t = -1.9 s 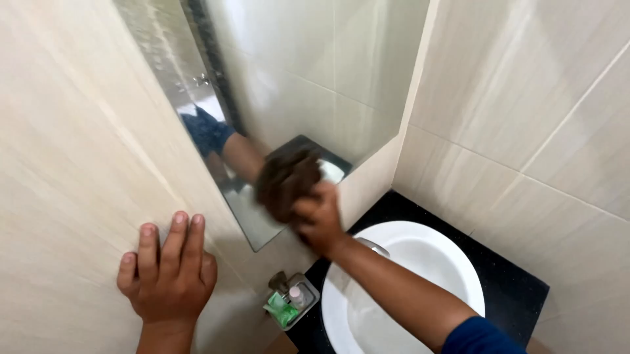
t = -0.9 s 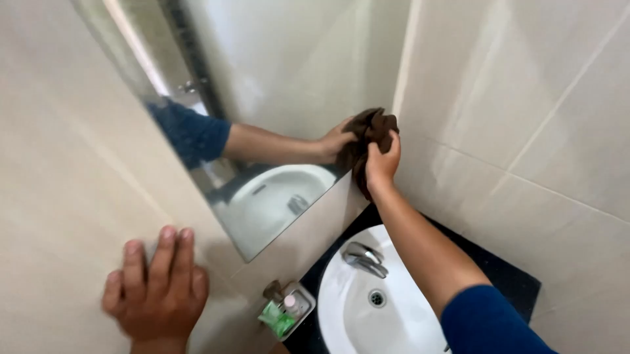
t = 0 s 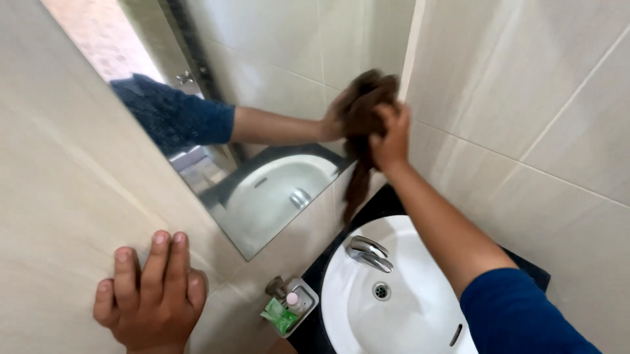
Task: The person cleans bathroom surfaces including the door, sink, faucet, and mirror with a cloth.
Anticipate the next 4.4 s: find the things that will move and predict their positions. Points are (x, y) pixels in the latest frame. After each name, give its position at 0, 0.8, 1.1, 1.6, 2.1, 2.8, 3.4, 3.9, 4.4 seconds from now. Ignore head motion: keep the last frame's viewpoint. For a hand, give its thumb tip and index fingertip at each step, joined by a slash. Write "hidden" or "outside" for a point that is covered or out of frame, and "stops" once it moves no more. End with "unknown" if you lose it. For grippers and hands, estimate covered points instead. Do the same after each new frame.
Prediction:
brown cleaning cloth: (371, 118) (220, 216) (307, 122) (390, 63) (188, 173) (402, 35) (104, 48) outside outside
left hand: (188, 267)/(177, 240) (185, 262)/(173, 234) (182, 264)/(175, 233) (184, 262)/(183, 229) (182, 264)/(178, 232) (194, 256)/(190, 224) (194, 264)/(181, 232) (205, 258)/(192, 229) (204, 257)/(200, 226)
right hand: (373, 135)/(375, 108) (231, 240)/(214, 243) (325, 135)/(316, 123) (381, 72)/(398, 50) (200, 193)/(182, 191) (397, 36)/(416, 11) (149, 69)/(103, 51) outside outside

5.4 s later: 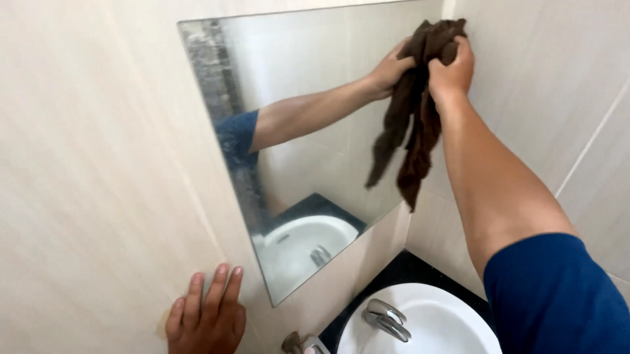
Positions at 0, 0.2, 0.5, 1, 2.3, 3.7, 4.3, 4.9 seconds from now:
brown cleaning cloth: (434, 79) (416, 57) (315, 83) (302, 207) (423, 113) (409, 156) (296, 284) (341, 330)
left hand: (231, 302)/(234, 272) (231, 298)/(235, 269) (230, 296)/(234, 267) (227, 293)/(233, 264) (228, 297)/(234, 269) (223, 300)/(231, 273) (217, 301)/(226, 273) (218, 303)/(227, 270)
right hand: (434, 65)/(453, 40) (409, 61)/(428, 33) (310, 110)/(310, 71) (302, 228)/(292, 226) (424, 96)/(445, 76) (405, 163)/(421, 143) (305, 312)/(298, 293) (340, 352)/(330, 333)

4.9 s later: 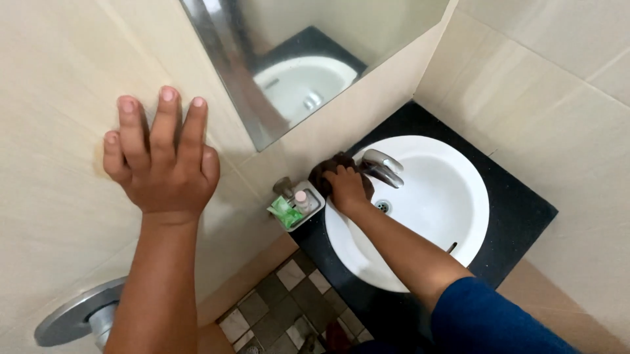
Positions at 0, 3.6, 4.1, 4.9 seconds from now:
brown cleaning cloth: (337, 172) (349, 157) (355, 166) (366, 171)
right hand: (335, 190)/(326, 175) (345, 158)/(331, 135) (349, 161)/(337, 140) (367, 176)/(359, 156)

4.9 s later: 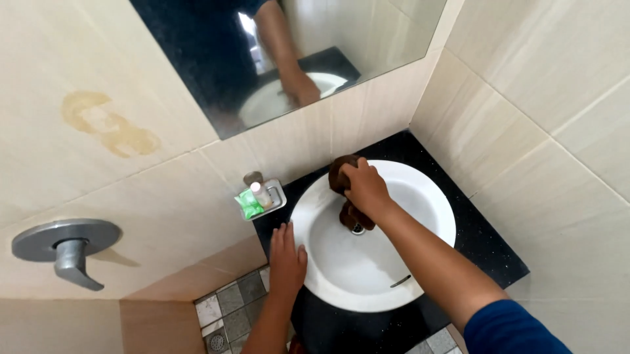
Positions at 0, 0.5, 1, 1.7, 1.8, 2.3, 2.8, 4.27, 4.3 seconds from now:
right hand: (348, 193)/(344, 174) (333, 171)/(331, 150) (345, 192)/(343, 170) (335, 177)/(331, 156) (339, 183)/(334, 162) (333, 178)/(330, 159) (333, 179)/(328, 158) (334, 180)/(330, 161) (334, 180)/(329, 164)

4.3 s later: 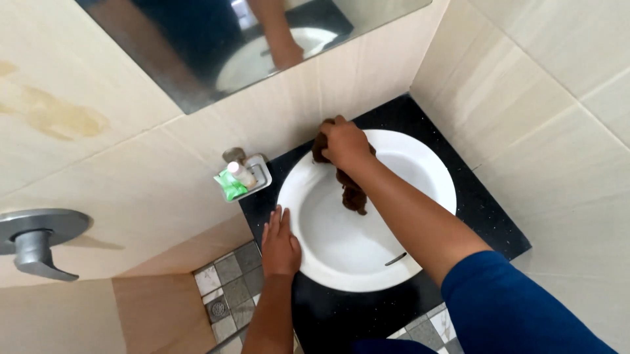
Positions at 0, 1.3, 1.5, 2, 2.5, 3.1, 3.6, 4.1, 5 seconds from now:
brown cleaning cloth: (340, 167) (342, 272) (346, 270) (413, 251) (454, 196) (417, 256) (438, 226) (423, 221) (423, 201)
left hand: (289, 234)/(285, 209) (298, 290)/(281, 268) (300, 286)/(286, 264) (324, 289)/(298, 271) (353, 264)/(331, 246) (355, 263)/(339, 241) (354, 262)/(340, 242) (362, 263)/(350, 245) (360, 265)/(349, 242)
right hand: (327, 154)/(321, 136) (346, 303)/(332, 285) (346, 304)/(331, 291) (430, 281)/(417, 270) (458, 234)/(453, 215) (408, 286)/(394, 269) (424, 254)/(416, 236) (439, 245)/(427, 227) (446, 207)/(434, 204)

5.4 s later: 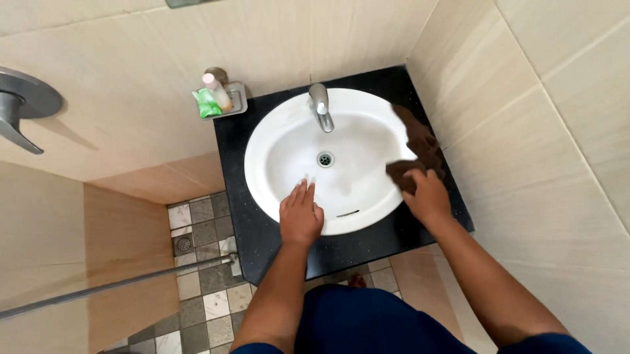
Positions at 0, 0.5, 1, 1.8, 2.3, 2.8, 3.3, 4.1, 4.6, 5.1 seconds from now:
brown cleaning cloth: (417, 155) (418, 154) (401, 121) (367, 97) (365, 104) (338, 104) (374, 105) (366, 228) (281, 223) (271, 131)
left hand: (314, 206)/(310, 184) (311, 205)/(304, 179) (311, 205)/(304, 179) (312, 207)/(308, 181) (311, 209)/(308, 184) (313, 209)/(311, 184) (313, 208)/(311, 184) (287, 224)/(283, 203) (209, 220)/(205, 199) (237, 169)/(231, 149)
right hand: (404, 193)/(409, 175) (395, 184)/(397, 165) (376, 131)/(378, 111) (339, 98)/(337, 80) (343, 103)/(341, 84) (315, 83)/(315, 75) (360, 103)/(355, 86) (353, 255)/(342, 238) (244, 231)/(233, 219) (263, 111)/(262, 103)

